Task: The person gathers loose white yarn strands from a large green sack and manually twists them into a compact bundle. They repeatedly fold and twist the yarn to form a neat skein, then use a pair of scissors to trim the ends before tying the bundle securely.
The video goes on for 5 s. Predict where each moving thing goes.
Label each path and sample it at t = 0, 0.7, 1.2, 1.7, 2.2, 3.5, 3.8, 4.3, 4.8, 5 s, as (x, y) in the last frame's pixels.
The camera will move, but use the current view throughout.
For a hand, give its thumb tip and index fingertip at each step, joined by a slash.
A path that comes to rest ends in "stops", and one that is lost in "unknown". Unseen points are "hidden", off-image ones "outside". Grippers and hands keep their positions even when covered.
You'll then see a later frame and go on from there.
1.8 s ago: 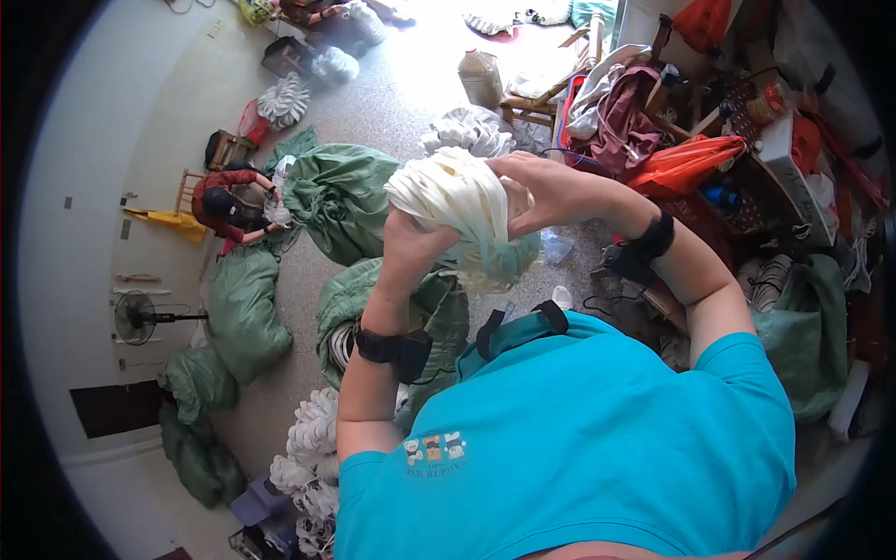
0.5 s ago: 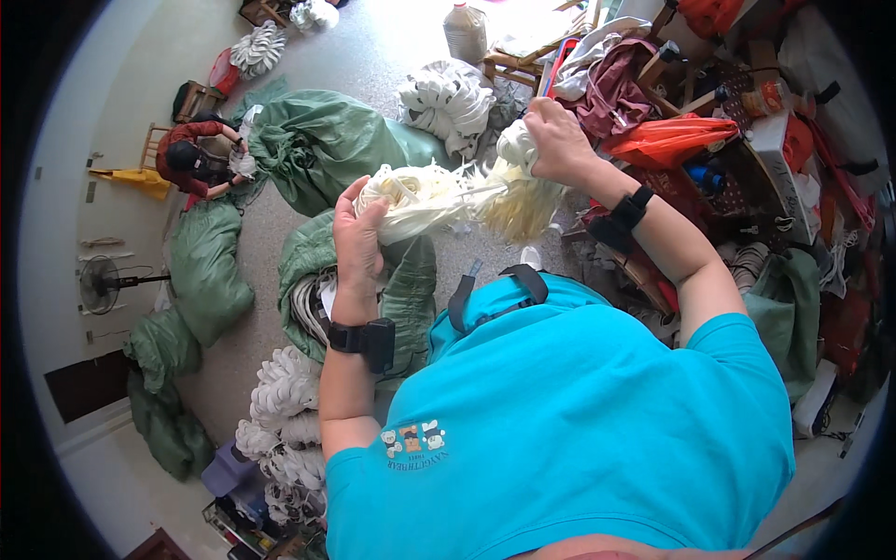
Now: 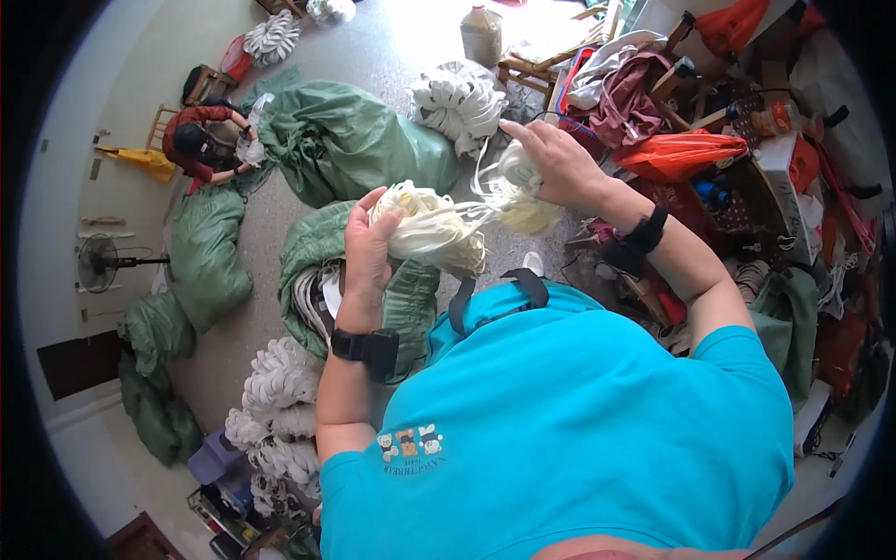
bundle of white laces: (462, 217) (445, 221) (452, 211) (449, 217) (431, 212) (447, 196) (454, 201) (513, 149) (511, 150) (502, 160)
left hand: (398, 212)/(388, 191) (453, 205)/(439, 169) (441, 206)/(434, 181) (382, 189)/(374, 156) (372, 165)/(376, 137) (384, 182)/(374, 172) (395, 199)/(387, 186) (378, 246)/(372, 233) (451, 197)/(430, 166) (481, 165)/(432, 121)
right hand: (526, 182)/(506, 124) (461, 201)/(430, 139) (506, 155)/(488, 105) (511, 207)/(468, 161) (467, 239)/(420, 155) (491, 225)/(478, 139) (483, 180)/(477, 124) (520, 113)/(503, 61) (515, 114)/(493, 70) (501, 129)/(464, 79)

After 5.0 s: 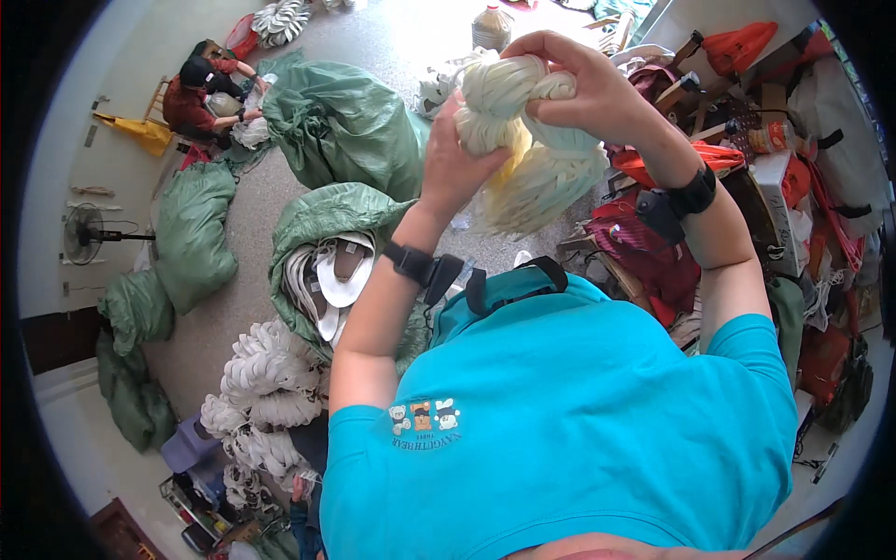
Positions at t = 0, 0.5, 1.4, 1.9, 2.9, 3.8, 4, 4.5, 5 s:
bundle of white laces: (529, 137) (585, 125) (491, 184) (435, 194) (480, 159) (542, 114) (563, 126) (581, 173) (597, 212)
left hand: (503, 144)/(460, 97) (430, 233)/(418, 223) (495, 223)/(474, 156) (431, 193)/(421, 175) (494, 185)/(472, 147) (575, 151)/(545, 108) (565, 177)/(552, 127) (563, 216)/(560, 184) (572, 241)/(581, 207)
right hand: (538, 105)/(509, 54) (667, 32)/outside (519, 180)/(479, 132) (484, 191)/(424, 106) (540, 140)/(525, 112) (583, 143)/(604, 111) (566, 150)/(589, 123) (557, 210)/(605, 174) (564, 240)/(583, 203)

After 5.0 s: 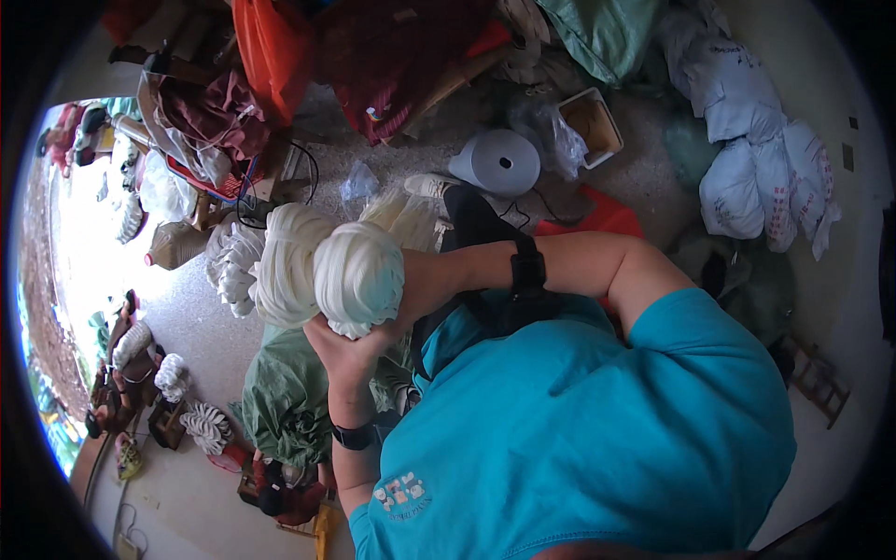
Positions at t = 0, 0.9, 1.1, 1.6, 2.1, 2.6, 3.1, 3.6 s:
bundle of white laces: (340, 266) (388, 245) (431, 222) (460, 208) (444, 187) (406, 230) (414, 251) (427, 252)
stack of white and brown shoe uppers: (429, 412) (429, 412) (429, 412) (429, 412) (429, 412) (429, 408) (432, 404) (409, 366)
left hand: (385, 308)/(338, 272) (432, 285)/(416, 252) (475, 271)/(440, 215) (457, 287)/(405, 254) (486, 390)/(484, 389) (441, 412)/(438, 415) (425, 407)/(426, 412) (405, 366)/(409, 371)
right hand: (386, 353)/(333, 307) (415, 305)/(386, 264) (460, 287)/(424, 246) (498, 251)/(462, 215) (472, 195)/(442, 166) (431, 223)/(406, 197) (440, 254)/(416, 222) (454, 259)/(430, 223)

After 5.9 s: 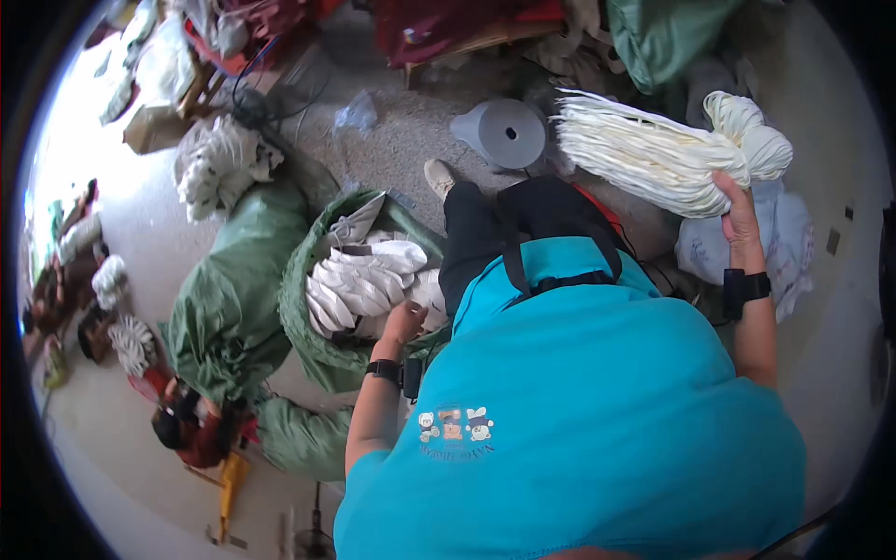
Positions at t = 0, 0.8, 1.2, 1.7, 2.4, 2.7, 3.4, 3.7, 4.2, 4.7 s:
bundle of white laces: (669, 157) (664, 188) (645, 173) (654, 182) (641, 163) (654, 169) (644, 128) (619, 113) (593, 112) (526, 124)
open green woven sack of shoe uppers: (367, 287) (316, 266) stops
gray roll of tape: (508, 133) (508, 133) (508, 133) (504, 139) (480, 164) (496, 161) hidden hidden hidden hidden
left hand: (425, 309)/(417, 308) (392, 212)/(392, 210) (458, 146)/(449, 137) (487, 129)/(479, 105) (463, 154)/(474, 133) (484, 169)/(498, 149) (548, 77)/(555, 74) (475, 39)/(482, 32) (554, 115)/(564, 71) (491, 136)/(476, 61)
right hand: (716, 173)/(712, 152) (695, 197)/(694, 187) (676, 202)/(675, 192) (711, 195)/(704, 198) (690, 182)/(684, 183) (702, 191)/(699, 188) (640, 142)/(651, 119) (614, 129)/(619, 103) (584, 133)/(584, 102) (522, 142)/(511, 112)

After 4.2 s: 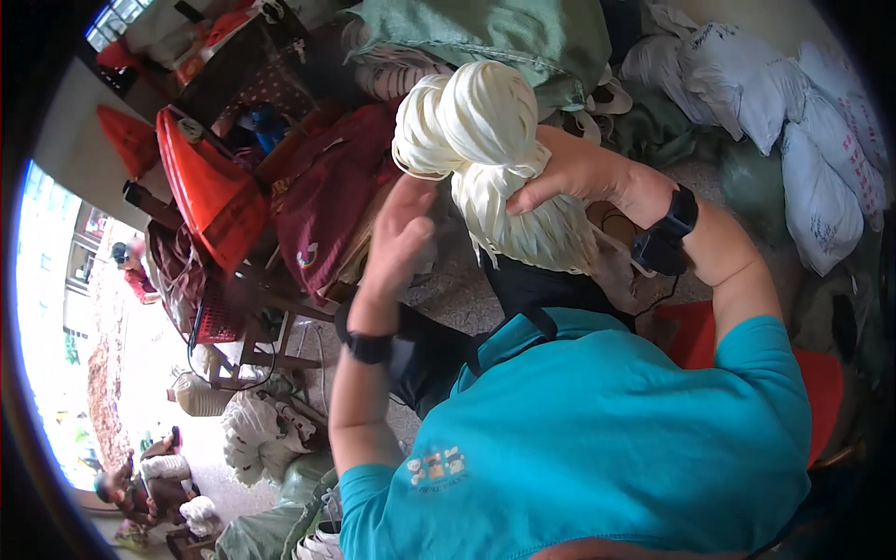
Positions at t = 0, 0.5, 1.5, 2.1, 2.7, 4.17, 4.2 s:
bundle of white laces: (497, 165) (405, 276) (406, 267) (430, 243) (427, 244) (431, 259) (432, 259)
left hand: (421, 225)/(427, 160) (304, 331)/(300, 239) (348, 233)/(346, 230) (375, 192)/(370, 200) (382, 184)/(372, 193) (385, 191)/(391, 202) (384, 191)/(391, 201)
right hand: (518, 213)/(476, 168) (432, 309)/(395, 274) (396, 242)/(386, 224) (412, 208)/(413, 210) (404, 191)/(400, 185) (423, 218)/(416, 212) (422, 218)/(416, 213)

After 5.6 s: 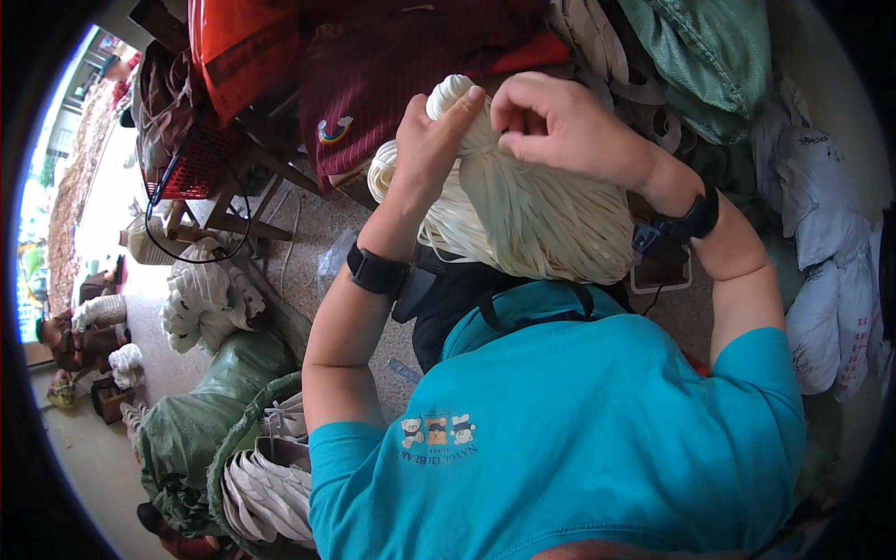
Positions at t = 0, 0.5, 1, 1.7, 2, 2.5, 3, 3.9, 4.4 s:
bundle of white laces: (507, 204) (507, 206) (507, 205) (506, 203) (511, 210) (519, 226) (493, 158) (536, 194) (549, 193)
left hand: (475, 91)/(460, 105) (477, 92)/(458, 106) (485, 88)/(464, 105) (484, 88)/(466, 108) (490, 91)/(465, 109) (500, 105)/(466, 120) (474, 114)/(464, 110) (494, 108)/(486, 87) (504, 139)/(497, 111)
right hand: (509, 139)/(511, 124) (504, 150)/(502, 137) (499, 164)/(494, 150) (510, 141)/(524, 131) (495, 177)/(503, 173) (475, 203)/(476, 208) (479, 270)/(457, 251) (521, 129)/(491, 87) (552, 135)/(511, 81)

